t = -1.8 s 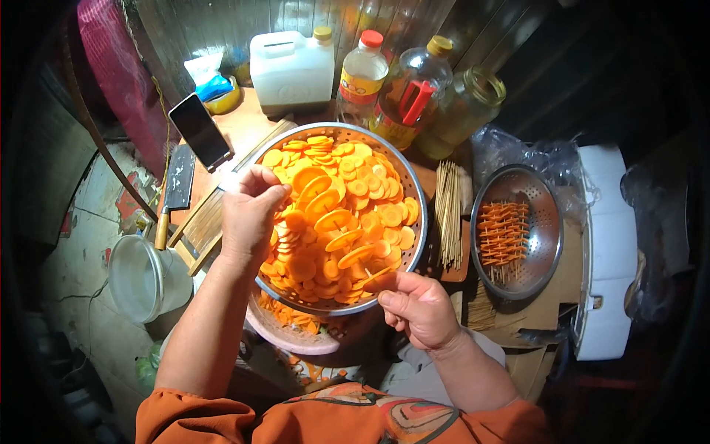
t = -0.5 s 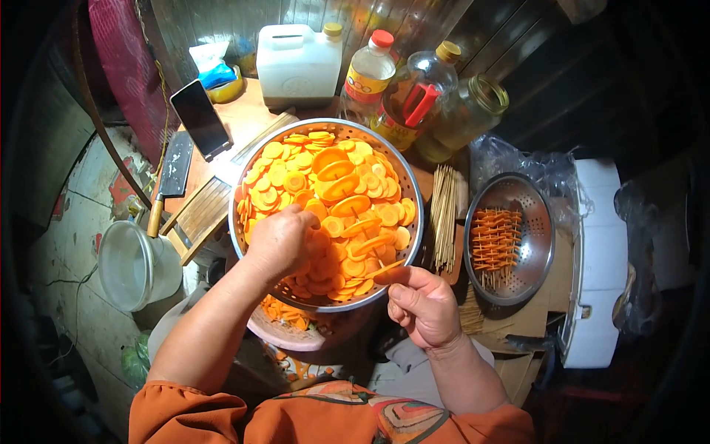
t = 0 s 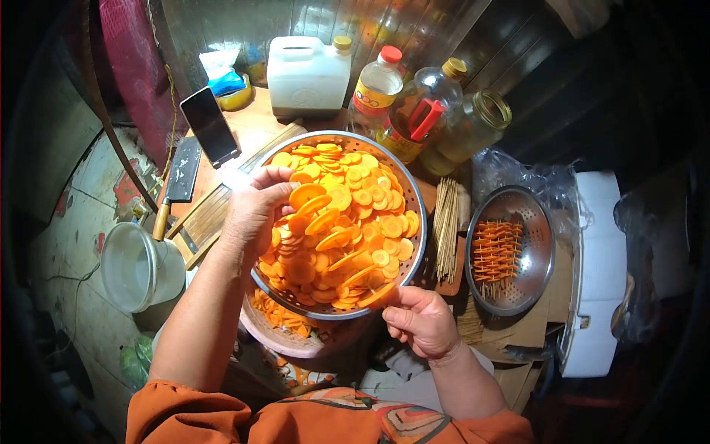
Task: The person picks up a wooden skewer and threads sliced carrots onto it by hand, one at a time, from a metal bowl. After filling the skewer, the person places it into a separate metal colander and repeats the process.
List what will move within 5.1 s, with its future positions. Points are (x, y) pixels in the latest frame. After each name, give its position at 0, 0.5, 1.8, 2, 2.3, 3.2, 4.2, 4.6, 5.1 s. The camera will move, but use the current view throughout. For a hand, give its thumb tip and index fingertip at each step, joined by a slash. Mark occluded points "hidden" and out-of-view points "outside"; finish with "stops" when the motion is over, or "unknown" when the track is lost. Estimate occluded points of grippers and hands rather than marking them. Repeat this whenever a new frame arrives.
wooden skewer with carrot slices: (338, 244) (333, 246) (540, 235) (531, 252) (516, 254) hidden hidden hidden hidden
bunch of wooden skewers: hidden hidden hidden hidden hidden hidden (465, 217) (394, 252) (316, 220)
left hand: (290, 186)/(290, 177) (286, 186)/(286, 177) (337, 210)/(344, 191) (347, 223)/(355, 205) (357, 226)/(363, 210) (354, 226)/(361, 212) (326, 224)/(335, 206) (383, 256)/(374, 238) (307, 187)/(332, 194)
right hand: (387, 310)/(374, 304) (381, 310)/(369, 305) (531, 270)/(530, 265) (527, 281)/(528, 279) (522, 276)/(523, 274) (514, 283)/(516, 279) (459, 237)/(462, 246) (397, 285)/(397, 289) (400, 252)/(364, 246)

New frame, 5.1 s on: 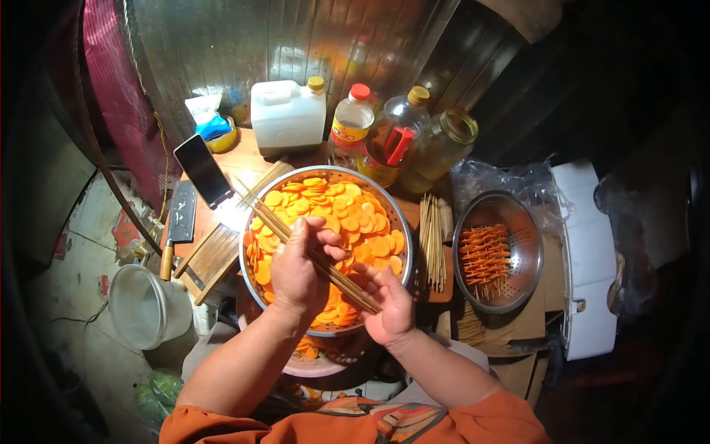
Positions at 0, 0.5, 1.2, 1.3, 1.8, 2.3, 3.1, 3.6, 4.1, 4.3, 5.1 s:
bunch of wooden skewers: (311, 250) (329, 264) (330, 256) (332, 258) (340, 264) (349, 272) (371, 243) (370, 245) (353, 256) (354, 257) (368, 246)
single wooden skewer: hidden hidden hidden hidden hidden hidden hidden hidden (327, 271) (327, 271) (337, 257)
carrot slice: hidden hidden hidden hidden hidden hidden hidden (301, 261) (287, 227) (288, 226) (342, 257)
left hand: (299, 223)/(322, 227) (351, 257)/(369, 267) (271, 195)/(276, 182) (275, 199)/(281, 189) (298, 217)/(295, 204) (344, 248)/(344, 254) (326, 275)/(321, 263) (304, 284)/(302, 277) (281, 232)/(281, 226) (283, 232)/(282, 227) (336, 264)/(332, 259)
right hand: (387, 269)/(355, 268) (371, 294)/(354, 296) (371, 301)/(357, 305) (370, 301)/(356, 306) (371, 299)/(355, 301) (412, 270)/(379, 275) (387, 287)/(378, 285) (383, 294)/(377, 291) (367, 303)/(364, 303) (368, 304)/(366, 303) (372, 294)/(364, 295)

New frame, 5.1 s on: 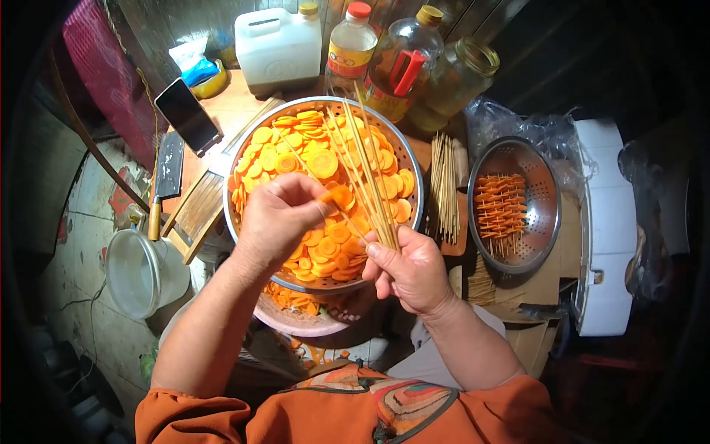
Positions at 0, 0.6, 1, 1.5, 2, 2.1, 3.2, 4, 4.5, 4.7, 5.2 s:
bunch of wooden skewers: (369, 183) (405, 170) (406, 166) (379, 187) (377, 185) (378, 185) (386, 176) (395, 173) (368, 187) (362, 193) (368, 188)
single wooden skewer: (331, 198) (357, 173) (358, 171) (333, 205) (325, 204) (324, 203) (343, 194) (346, 183) (321, 209) (311, 213) (318, 207)
carrot slice: (336, 198) (380, 211) (382, 209) (363, 238) (361, 238) (360, 237) (370, 225) (371, 224) (353, 241) (350, 250) (354, 244)
carrot slice: hidden hidden hidden (276, 178) (266, 151) (263, 148) (352, 201) (358, 202) (335, 223) (331, 233) (337, 226)
carrot slice: hidden hidden hidden hidden hidden hidden hidden hidden (272, 177) (251, 153) (245, 149)
left hand: (329, 206)/(324, 200) (310, 166)/(308, 144) (327, 204)/(320, 197) (284, 172)/(278, 170) (265, 157)/(264, 153) (260, 155)/(261, 152) (348, 212)/(343, 205) (248, 203)/(255, 189) (269, 177)/(260, 176) (249, 160)/(249, 152) (241, 155)/(240, 148)
right hand: (373, 244)/(364, 245) (398, 227)/(389, 229) (399, 225)/(394, 223) (384, 249)/(379, 252) (386, 251)/(381, 256) (386, 252)/(381, 256) (385, 242)/(379, 246) (391, 238)/(385, 243) (374, 255)/(368, 256) (372, 261)/(366, 263) unknown

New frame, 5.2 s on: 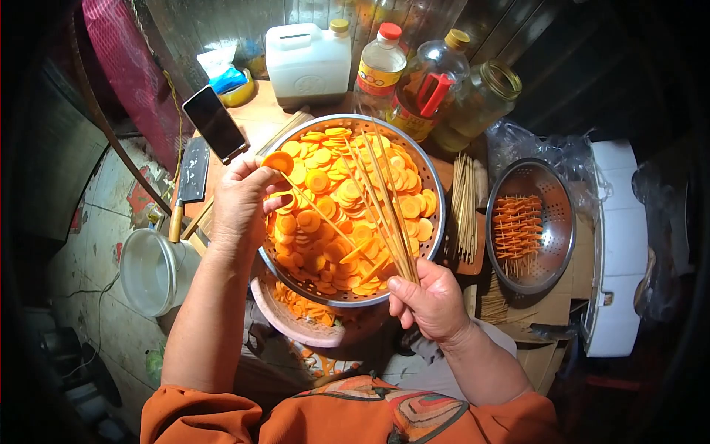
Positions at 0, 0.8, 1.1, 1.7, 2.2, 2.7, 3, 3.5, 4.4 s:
bunch of wooden skewers: (396, 208) (406, 201) (402, 201) (399, 203) (400, 204) (424, 194) (415, 198) (413, 202) (412, 209)
single wooden skewer: (347, 224) (359, 215) (355, 213) (353, 214) (354, 214) (377, 199) (367, 203) (365, 209) (367, 224)
carrot slice: (380, 261) (386, 254) (381, 253) (379, 254) (380, 253) (398, 241) (392, 245) (392, 249) (393, 259)
carrot slice: (364, 243) (374, 233) (371, 232) (373, 241) (372, 237) (391, 224) (384, 229) (383, 233) (383, 244)
carrot slice: (277, 163) (364, 216) (361, 217) (359, 219) (362, 217) (381, 205) (372, 211) (370, 215) (369, 227)
left hand: (273, 169)/(272, 161) (357, 228)/(351, 216) (358, 227)/(349, 215) (363, 233)/(349, 218) (356, 228)/(350, 219) (292, 197)/(293, 177) (289, 213)/(284, 196) (323, 222)/(321, 207) (316, 189)/(308, 186)

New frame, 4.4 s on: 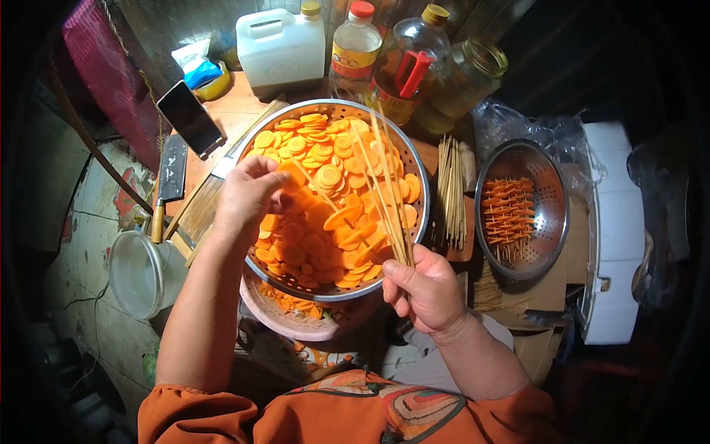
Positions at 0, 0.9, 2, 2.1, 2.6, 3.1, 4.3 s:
bunch of wooden skewers: (388, 195) (375, 200) (399, 185) (401, 184) (373, 200) (370, 202) (394, 187)
single wooden skewer: (341, 214) (331, 219) (349, 193) (351, 194) (327, 218) (321, 222) (345, 198)
carrot slice: (371, 251) (361, 256) (377, 236) (378, 236) (360, 256) (356, 259) (372, 240)
carrot slice: (358, 235) (350, 239) (367, 219) (369, 220) (347, 241) (344, 245) (363, 224)
carrot slice: (343, 218) (334, 223) (355, 201) (356, 202) (333, 225) (328, 229) (350, 205)
carrot slice: (291, 175) (288, 169) (342, 184) (345, 185) (319, 210) (314, 215) (338, 189)
carrot slice: hidden hidden hidden hidden (272, 169) (261, 158) (327, 175)
left hand: (288, 179)/(280, 176) (282, 170)/(278, 166) (313, 219)/(303, 210) (307, 214)/(298, 207) (271, 172)/(267, 165) (258, 161)/(255, 156) (290, 198)/(289, 188)
right hand: (392, 262)/(385, 266) (378, 268)/(373, 268) (395, 250)/(389, 254) (397, 252)/(391, 254) (381, 266)/(376, 272) (376, 270)/(371, 275) (390, 253)/(384, 255)

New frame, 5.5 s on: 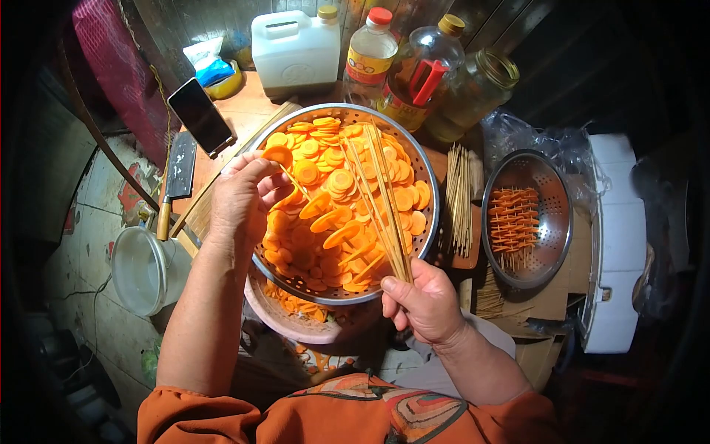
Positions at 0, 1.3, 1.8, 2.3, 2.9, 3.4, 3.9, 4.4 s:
bunch of wooden skewers: (385, 209) (396, 197) (400, 198) (406, 198) (400, 203) (392, 206) (384, 210) (387, 210)
single wooden skewer: (333, 222) (345, 209) (348, 208) (355, 208) (347, 217) (339, 220) (330, 224) (337, 225)
carrot slice: (369, 265) (376, 250) (380, 251) (385, 251) (380, 258) (375, 262) (370, 267) (369, 265)
carrot slice: (357, 251) (365, 234) (369, 235) (375, 236) (369, 243) (364, 247) stops
carrot slice: (343, 234) (351, 216) (355, 216) (360, 218) (353, 225) (348, 230) stops
carrot slice: (328, 220) (337, 202) (342, 201) (348, 202) (340, 210) (335, 215) stops
carrot slice: (315, 205) (328, 187) (332, 186) (338, 187) (329, 196) (322, 202) (315, 207) (320, 203)
carrot slice: (277, 158) (319, 174) (323, 174) (328, 174) (319, 184) (312, 188) (305, 194) (310, 189)
carrot slice: hidden hidden hidden (299, 197) (293, 191) (270, 164) (277, 164) (299, 174)
left hand: (269, 160)/(270, 156) (289, 221)/(278, 211) (284, 201)/(281, 192) (302, 193)/(292, 191) (284, 197)/(287, 174) (267, 169)/(266, 161) (273, 168)/(270, 161) (290, 178)/(289, 174)
right hand: (388, 279)/(381, 276) (395, 264)/(389, 267) (398, 263)/(392, 267) (404, 264)/(397, 267) (401, 269)/(395, 273) unknown

